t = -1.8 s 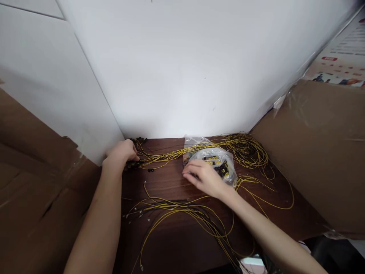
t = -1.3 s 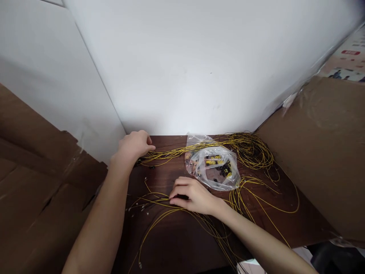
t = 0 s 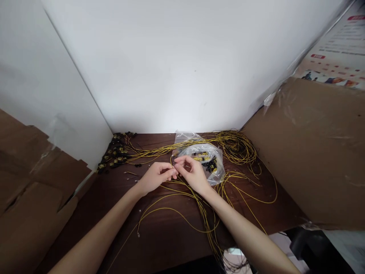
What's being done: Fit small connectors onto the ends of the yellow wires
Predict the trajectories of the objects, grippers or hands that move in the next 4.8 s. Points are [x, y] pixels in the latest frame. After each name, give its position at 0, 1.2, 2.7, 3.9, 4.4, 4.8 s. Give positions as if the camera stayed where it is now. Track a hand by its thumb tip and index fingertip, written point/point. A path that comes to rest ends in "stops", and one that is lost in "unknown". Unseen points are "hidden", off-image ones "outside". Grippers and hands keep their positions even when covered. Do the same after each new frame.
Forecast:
yellow and black wire pair: [173, 166] [174, 169] [171, 167] [164, 166] [176, 174] [172, 172]
left hand: [178, 171]/[177, 179] [177, 168]/[176, 170] [175, 166]/[176, 170] [150, 147]/[151, 148] [178, 172]/[180, 182] [167, 161]/[167, 173]
right hand: [175, 166]/[174, 163] [174, 174]/[176, 179] [174, 175]/[176, 181] [180, 186]/[178, 186] stops

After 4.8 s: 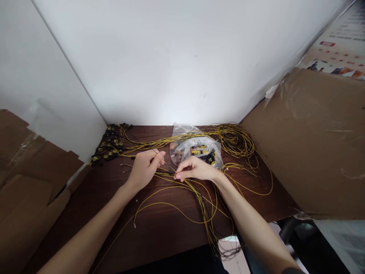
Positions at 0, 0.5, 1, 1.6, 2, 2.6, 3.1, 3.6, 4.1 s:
yellow and black wire pair: [169, 165] [174, 154] [177, 168] [173, 163] [160, 159] [177, 169] [176, 170] [168, 163] [157, 158]
left hand: [164, 154]/[163, 166] [160, 150]/[160, 165] [177, 169]/[183, 174] [171, 160]/[172, 167] [144, 139]/[144, 142] [176, 169]/[180, 173] [174, 170]/[176, 179] [161, 156]/[161, 160] [129, 132]/[130, 140]

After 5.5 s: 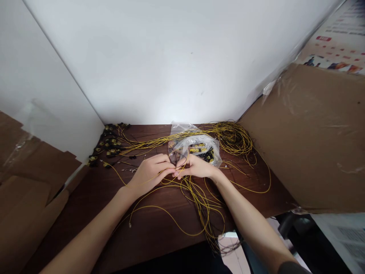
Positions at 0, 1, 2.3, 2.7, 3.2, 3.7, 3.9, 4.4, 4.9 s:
yellow and black wire pair: [176, 169] [164, 160] [166, 155] [160, 153] [166, 159] [168, 155] [170, 146] [170, 153] [167, 144]
left hand: [174, 169]/[177, 172] [152, 148]/[152, 151] [162, 153]/[164, 157] [119, 131]/[142, 136] [140, 137]/[145, 139] [159, 151]/[160, 149] [154, 148]/[155, 147] [159, 157]/[161, 145] [168, 168]/[167, 142]
right hand: [176, 178]/[173, 178] [175, 174]/[173, 175] [175, 159]/[172, 154] [203, 132]/[193, 136] [193, 138]/[187, 140] [179, 154]/[176, 153] [190, 147]/[188, 145] [220, 140]/[225, 136] [216, 138]/[219, 135]

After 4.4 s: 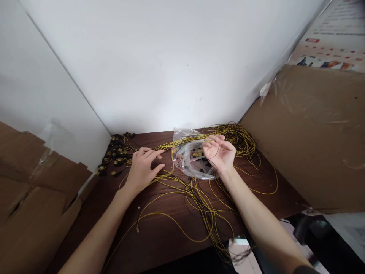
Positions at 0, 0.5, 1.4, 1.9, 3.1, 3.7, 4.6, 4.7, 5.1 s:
yellow and black wire pair: [173, 158] [171, 151] [170, 142] [165, 143] [164, 141] [157, 151] stops
left hand: [164, 163]/[165, 152] [172, 173]/[170, 148] [151, 150]/[152, 146] [134, 143]/[133, 144] [119, 142]/[118, 142] stops
right hand: [221, 143]/[225, 139] [217, 141]/[220, 139] [200, 141]/[197, 143] [203, 141]/[201, 147] [212, 140]/[215, 132] [190, 164]/[189, 155] [188, 163]/[181, 169] [188, 165]/[181, 171] [195, 170]/[184, 171]

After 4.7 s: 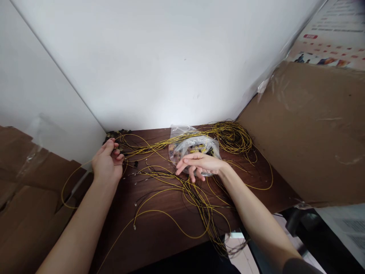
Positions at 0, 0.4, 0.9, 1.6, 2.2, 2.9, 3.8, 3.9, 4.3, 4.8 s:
yellow and black wire pair: [153, 149] [153, 148] [158, 142] [162, 137] [161, 144] [162, 158] [172, 163] stops
left hand: [114, 141]/[114, 140] [115, 141]/[114, 140] [117, 141]/[116, 140] [109, 140]/[109, 140] [110, 139]/[117, 142] [144, 149]/[145, 140] [172, 161]/[176, 165] [170, 159]/[176, 164] [173, 161]/[176, 168] [175, 165]/[176, 164]
right hand: [185, 162]/[178, 169] [192, 167]/[182, 168] [203, 144]/[200, 142] [225, 127]/[225, 128] [222, 128]/[222, 127] [187, 149]/[187, 145] [176, 159]/[174, 156] [176, 159]/[174, 158] [175, 160]/[175, 161] [178, 155]/[175, 157]

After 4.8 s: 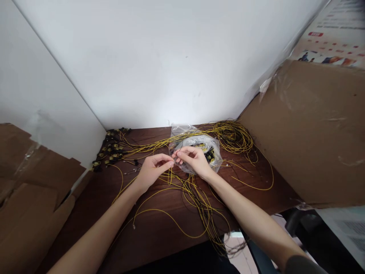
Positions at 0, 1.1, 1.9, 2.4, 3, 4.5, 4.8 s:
yellow and black wire pair: [173, 162] [165, 167] [166, 165] [167, 164] [164, 163] [171, 168] [173, 167]
left hand: [175, 164]/[176, 163] [165, 152]/[165, 156] [167, 155]/[161, 152] [169, 156]/[160, 153] [164, 153]/[163, 152] [175, 165]/[175, 175] [176, 165]/[177, 175]
right hand: [178, 154]/[176, 156] [171, 179]/[166, 180] [171, 168]/[169, 175] [169, 170]/[170, 174] [170, 173]/[173, 176] [175, 166]/[173, 164] [175, 166]/[175, 165]

